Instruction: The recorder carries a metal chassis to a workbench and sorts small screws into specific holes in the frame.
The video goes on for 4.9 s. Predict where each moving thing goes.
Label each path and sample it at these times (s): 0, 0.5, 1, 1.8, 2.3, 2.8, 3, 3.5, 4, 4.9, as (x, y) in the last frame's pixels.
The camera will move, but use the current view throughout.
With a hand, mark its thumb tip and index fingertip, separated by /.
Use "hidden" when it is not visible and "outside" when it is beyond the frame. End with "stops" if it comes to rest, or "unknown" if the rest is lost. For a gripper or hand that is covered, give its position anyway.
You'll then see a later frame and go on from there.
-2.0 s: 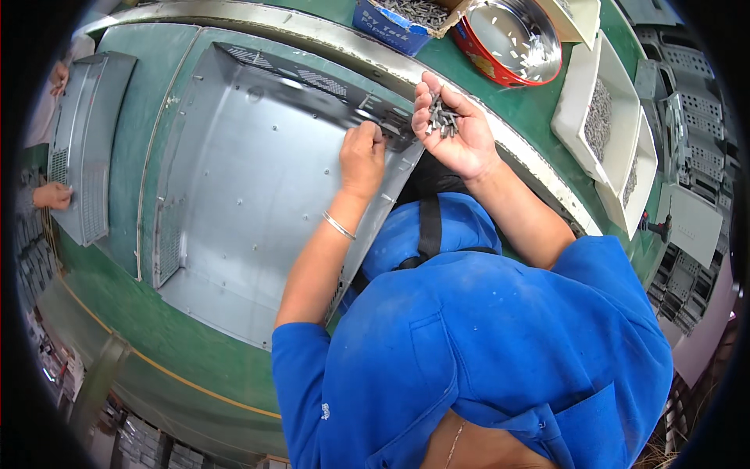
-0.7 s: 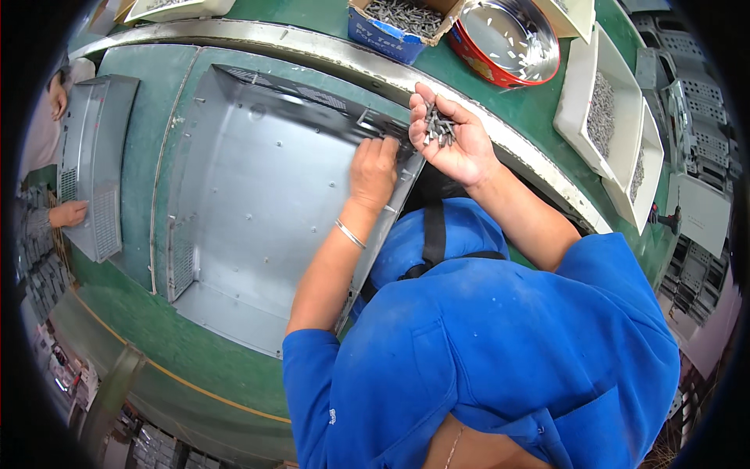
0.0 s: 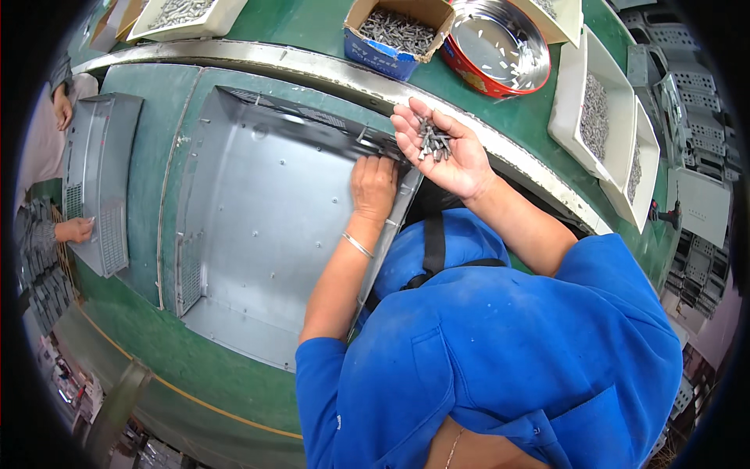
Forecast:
handful of small grey screws: (434, 140) (412, 163) (408, 177) (434, 134) (431, 134) (431, 134) (432, 134) (432, 135) (440, 137) (316, 188)
left hand: (393, 166)/(390, 167) (389, 166)/(387, 160) (385, 171)/(386, 157) (382, 179)/(380, 174) (379, 174)/(380, 169) (385, 178)/(391, 172) (387, 178)/(390, 172) (391, 175)/(384, 175) (394, 169)/(383, 170) (292, 199)/(286, 188)
right hand: (438, 113)/(413, 101) (416, 127)/(381, 121) (404, 138)/(367, 137) (439, 106)/(413, 94) (436, 107)/(409, 95) (434, 107)/(410, 96) (436, 107)/(411, 96) (436, 107)/(411, 96) (444, 106)/(416, 94) (299, 156)/(271, 175)

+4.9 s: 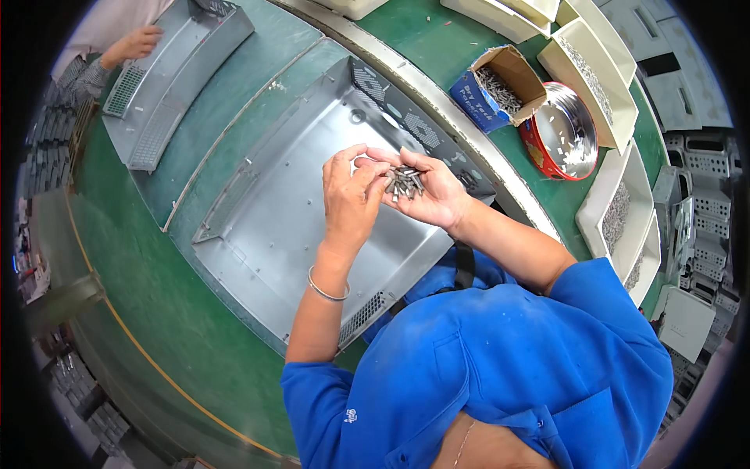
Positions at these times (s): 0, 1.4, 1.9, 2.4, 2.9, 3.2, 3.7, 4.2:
left hand: (382, 181)/(384, 169) (338, 104)/(335, 102) (338, 104)/(337, 101) (345, 103)/(336, 103) (344, 104)/(337, 107) (338, 108)/(334, 105) (338, 105)/(336, 102) (345, 103)/(337, 104)
right hand: (403, 150)/(370, 153) (403, 160)/(396, 173) stops

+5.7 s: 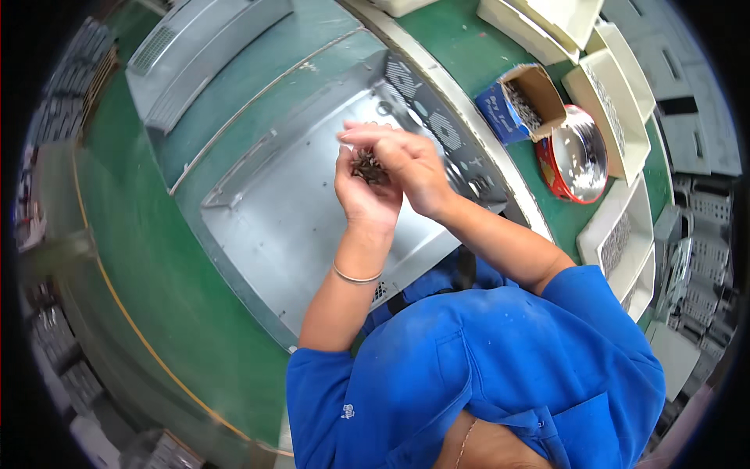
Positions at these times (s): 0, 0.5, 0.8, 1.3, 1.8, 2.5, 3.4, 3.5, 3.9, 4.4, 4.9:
handful of small grey screws: (369, 168) (313, 234) (318, 248) (309, 254) (308, 254) (306, 255) (315, 251) (316, 250) (325, 253) (332, 252) (323, 255)
small grey screw: hidden hidden (315, 227) (315, 134) (308, 134) hidden (305, 143) stops
left hand: (344, 150)/(371, 132) (285, 225)/(301, 196) (296, 238)/(304, 221) (292, 245)/(297, 237) (291, 244)/(296, 238) (289, 245)/(296, 238) (295, 236)/(303, 219) (294, 236)/(304, 220) (299, 229)/(326, 223) (314, 230)/(330, 233) (307, 235)/(320, 235)
right hand: (381, 142)/(352, 143) (323, 225)/(318, 219) (324, 214)/(319, 216) (332, 129)/(321, 127) (323, 135)/(319, 133) (316, 134)/(321, 126) (310, 183)/(314, 184) (308, 198)/(310, 198) (329, 236)/(325, 227) (398, 136)/(394, 132) (401, 136)/(398, 129)

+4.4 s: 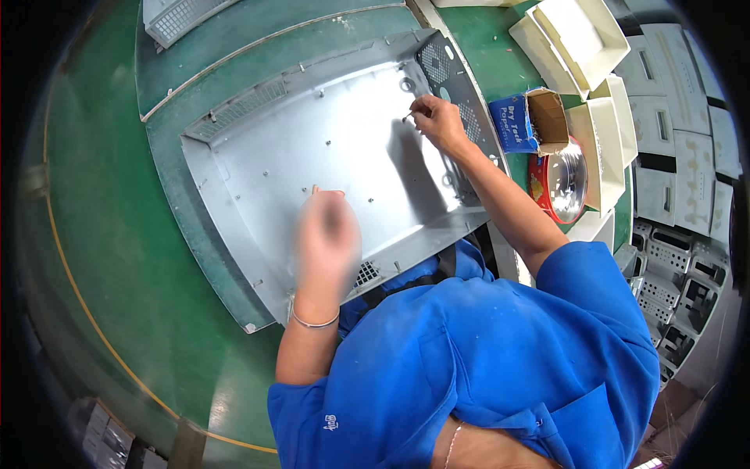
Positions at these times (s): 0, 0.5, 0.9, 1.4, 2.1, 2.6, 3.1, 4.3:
left hand: (314, 190)/(334, 196) (305, 194)/(321, 196) (304, 192)/(321, 196) (298, 192)/(316, 195) stops
right hand: (415, 115)/(411, 110) (415, 116)/(414, 109) (408, 115)/(414, 115) (383, 222)/(376, 207) (431, 137)/(428, 136) (446, 135)/(444, 134) (444, 135)/(444, 137) (345, 206)/(343, 198)

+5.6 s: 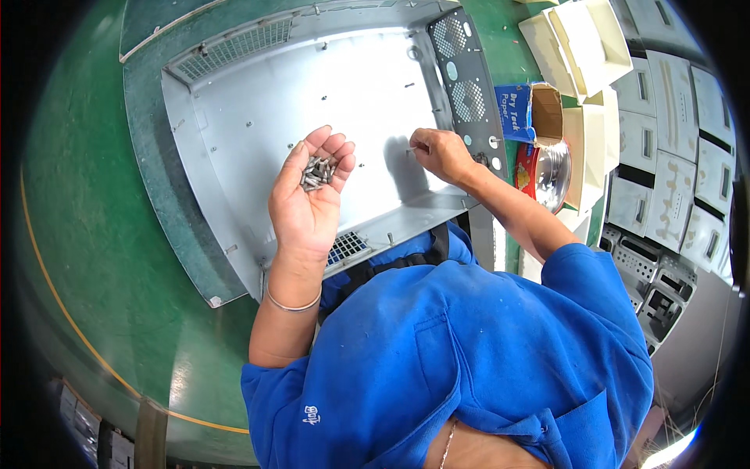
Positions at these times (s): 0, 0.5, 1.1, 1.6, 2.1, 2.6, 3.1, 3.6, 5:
handful of small grey screws: (318, 172) (318, 172) (322, 176) (297, 198) (281, 208) (273, 228) (273, 236) (268, 257) (266, 253)
left hand: (299, 149)/(324, 132) (297, 147)/(324, 132) (297, 154)/(328, 134) (261, 183)/(292, 153) (249, 195)/(271, 166) (253, 214)/(267, 201) (253, 223)/(267, 213) (247, 244)/(270, 240) (248, 244)/(267, 237)
right hand: (419, 148)/(418, 145) (414, 149)/(413, 144) (411, 149)/(418, 143) (322, 178)/(311, 175) (291, 185)/(286, 184) (264, 111)/(250, 110) (261, 113)/(250, 109) (211, 78)/(206, 83) (203, 93)/(208, 87)

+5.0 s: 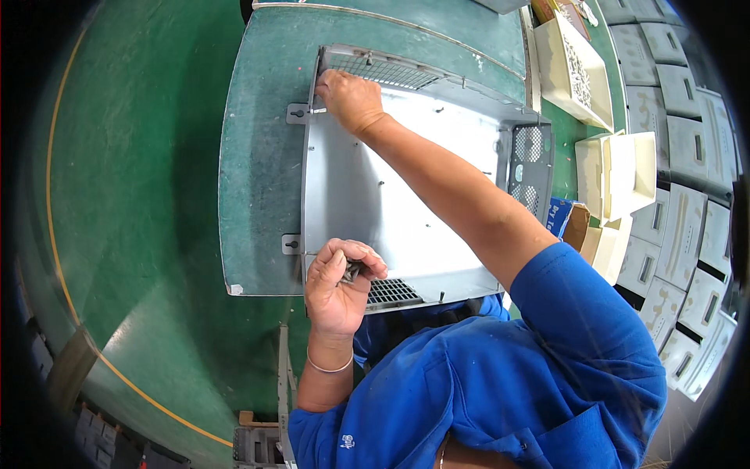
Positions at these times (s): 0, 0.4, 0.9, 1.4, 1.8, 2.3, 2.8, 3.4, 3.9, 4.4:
handful of small grey screws: (352, 271) (351, 270) (346, 266) (357, 264) (369, 285) (324, 310) (271, 325) (267, 324) (273, 322) (314, 320)
left hand: (337, 255)/(358, 257) (337, 254)/(359, 257) (324, 250)/(356, 239) (316, 247)/(360, 219) (328, 269)/(375, 245) (279, 302)/(311, 278) (244, 318)/(252, 306) (242, 318)/(247, 304) (245, 322)/(252, 295) (261, 314)/(300, 281)
right hand: (319, 90)/(324, 87) (322, 88)/(323, 86) (320, 91)/(330, 87) (376, 247)/(362, 231) (383, 261)/(376, 256) (346, 301)/(340, 300) (327, 261)/(320, 260) (321, 267)/(315, 262) (309, 273)/(313, 258) (319, 305)/(315, 300)

